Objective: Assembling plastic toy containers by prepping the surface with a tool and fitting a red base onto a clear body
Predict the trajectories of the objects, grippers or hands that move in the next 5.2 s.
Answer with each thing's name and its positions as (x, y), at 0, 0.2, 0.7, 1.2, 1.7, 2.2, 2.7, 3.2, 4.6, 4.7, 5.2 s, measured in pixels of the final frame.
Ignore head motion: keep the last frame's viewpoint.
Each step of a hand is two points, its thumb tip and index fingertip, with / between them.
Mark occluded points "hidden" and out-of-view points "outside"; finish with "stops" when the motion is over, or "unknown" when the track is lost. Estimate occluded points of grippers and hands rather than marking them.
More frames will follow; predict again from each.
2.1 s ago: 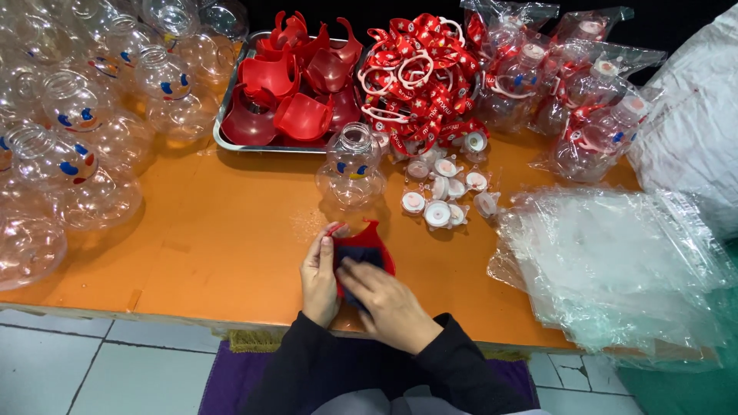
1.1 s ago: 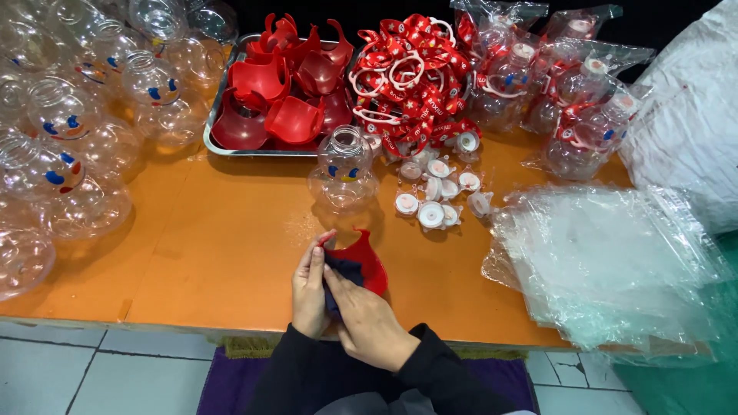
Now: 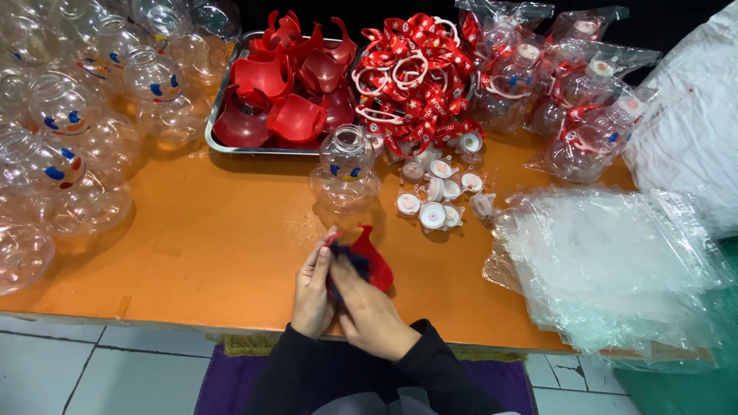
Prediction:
red plastic cape-shaped base: (363, 261) (357, 264) (363, 259) (374, 248) (370, 251) (365, 253) (363, 252) (357, 254) (361, 252) (364, 255) (362, 249)
dark blue cloth: (348, 265) (349, 279) (351, 260) (369, 246) (373, 254) (380, 254) (379, 255) (387, 247) (375, 244) (366, 246) (364, 240)
left hand: (326, 250)/(335, 235) (323, 250)/(335, 236) (326, 248)/(336, 233) (341, 234)/(347, 219) (330, 236)/(339, 223) (332, 236)/(342, 224) (332, 236)/(340, 223) (331, 237)/(340, 222) (336, 241)/(344, 218) (336, 241)/(344, 217) (332, 242)/(338, 217)
right hand: (342, 311)/(328, 262) (347, 325)/(327, 280) (351, 307)/(329, 265) (355, 287)/(341, 246) (358, 289)/(341, 250) (364, 295)/(348, 253) (362, 290)/(352, 250) (376, 274)/(361, 247) (378, 299)/(357, 233) (371, 303)/(349, 239) (338, 294)/(350, 223)

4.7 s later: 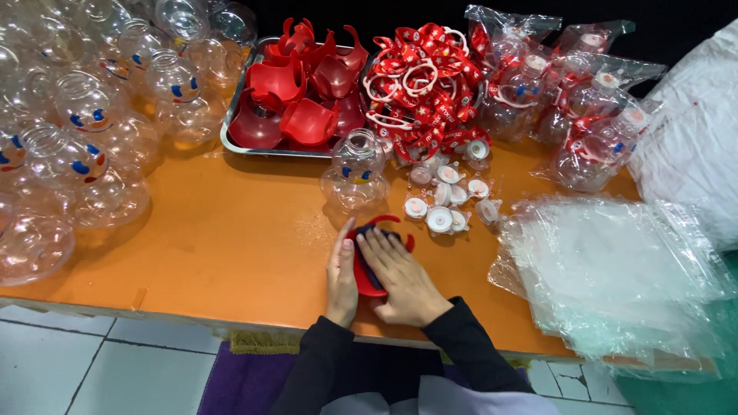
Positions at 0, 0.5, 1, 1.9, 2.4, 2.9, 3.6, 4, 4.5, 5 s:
red plastic cape-shaped base: (372, 256) (370, 250) (369, 248) (365, 252) (351, 251) (342, 252) (345, 255) (365, 252) (441, 150) (391, 145)
dark blue cloth: (374, 248) (373, 241) (365, 272) (374, 269) (409, 267) (400, 218) (406, 217) (408, 225) stops
clear snowman bottle: (356, 175) (356, 175) (356, 175) (356, 175) (356, 175) (356, 175) (356, 175) (356, 175) (356, 175) (363, 202)
left hand: (345, 241)/(353, 219) (342, 242)/(348, 219) (341, 244)/(348, 220) (333, 246)/(342, 221) (316, 247)/(325, 224) (299, 254)/(311, 231) (301, 256)/(314, 231) (330, 259)/(341, 223) (361, 214)/(314, 155) (366, 233)/(336, 172)
right hand: (377, 303)/(358, 240) (345, 293)/(359, 224) (346, 305)/(346, 254) (370, 301)/(355, 265) (429, 285)/(391, 256) (407, 240)/(407, 208) (401, 238)/(406, 208) (379, 254)/(381, 223) (460, 162)/(469, 136) (412, 150)/(398, 126)

